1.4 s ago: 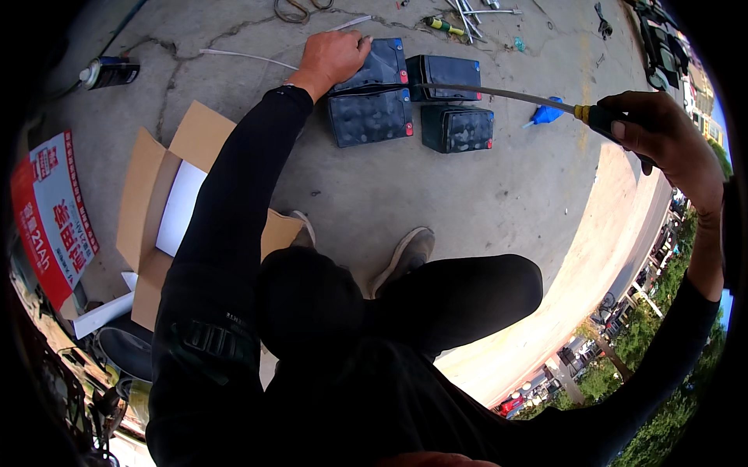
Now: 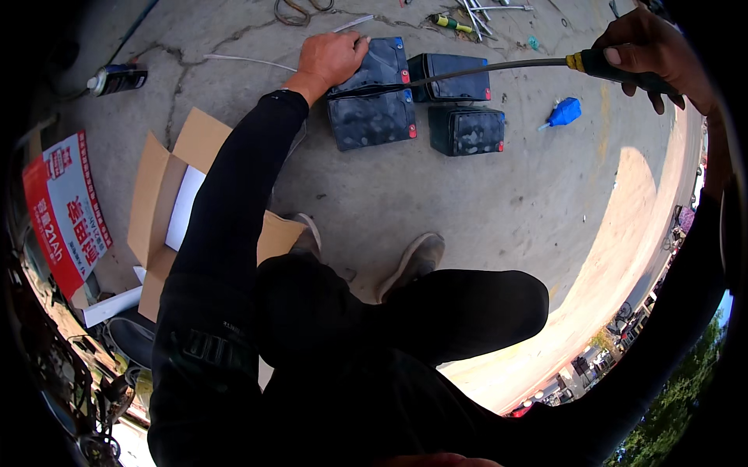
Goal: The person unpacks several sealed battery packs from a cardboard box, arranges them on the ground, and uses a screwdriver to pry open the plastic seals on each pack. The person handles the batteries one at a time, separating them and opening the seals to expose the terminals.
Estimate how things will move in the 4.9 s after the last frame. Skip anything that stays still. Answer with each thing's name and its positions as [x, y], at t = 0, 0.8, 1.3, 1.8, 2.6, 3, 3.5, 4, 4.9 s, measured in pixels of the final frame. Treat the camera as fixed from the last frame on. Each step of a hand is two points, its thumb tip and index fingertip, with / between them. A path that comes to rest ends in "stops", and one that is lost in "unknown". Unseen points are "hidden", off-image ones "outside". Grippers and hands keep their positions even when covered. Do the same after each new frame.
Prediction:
long screwdriver with green and yellow handle: [526, 63] [524, 58] [517, 59] [515, 50] [481, 166] [483, 220] [477, 128] [478, 43] [445, 157]
right hand: [598, 49]/[604, 47] [605, 54]/[610, 64] [603, 56]/[605, 64] [597, 61]/[597, 54] [517, 246]/[525, 218] [558, 297]/[571, 257] [580, 188]/[581, 151] [560, 27]/[558, 12] [528, 222]/[537, 180]

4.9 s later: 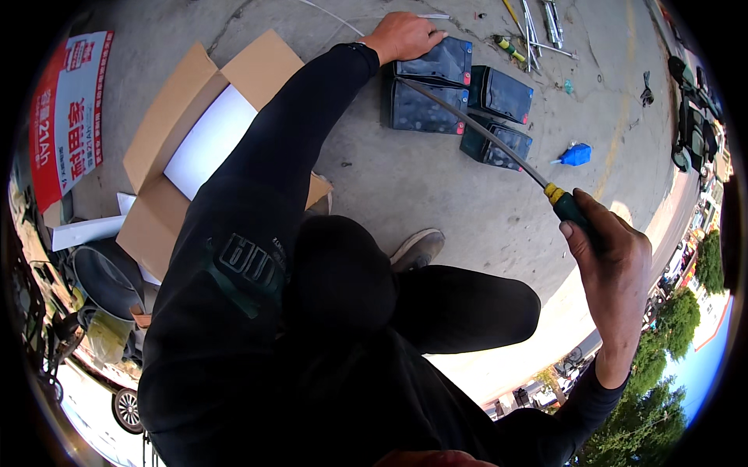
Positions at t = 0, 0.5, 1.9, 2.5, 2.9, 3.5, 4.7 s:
long screwdriver with green and yellow handle: [514, 156] [525, 130] [464, 96] [440, 112] [467, 109] [439, 142] [437, 174]
black sealed battery: [437, 61] [440, 62] [429, 53] [429, 53] [429, 53] [429, 53] [456, 64]
black sealed battery: [428, 107] [428, 107] [428, 107] [428, 107] [428, 107] [414, 123] [415, 122]
left hand: [444, 35]/[432, 33] [445, 37]/[430, 38] [561, 151]/[552, 140] [540, 190]/[511, 173] [544, 160]/[529, 146] [498, 211]/[481, 200] [456, 94]/[448, 67]
right hand: [569, 226]/[581, 196] [592, 191]/[599, 163] [575, 147]/[584, 140] [545, 235]/[538, 170] [557, 202]/[551, 152] [481, 258]/[501, 216] [450, 229]/[460, 224]

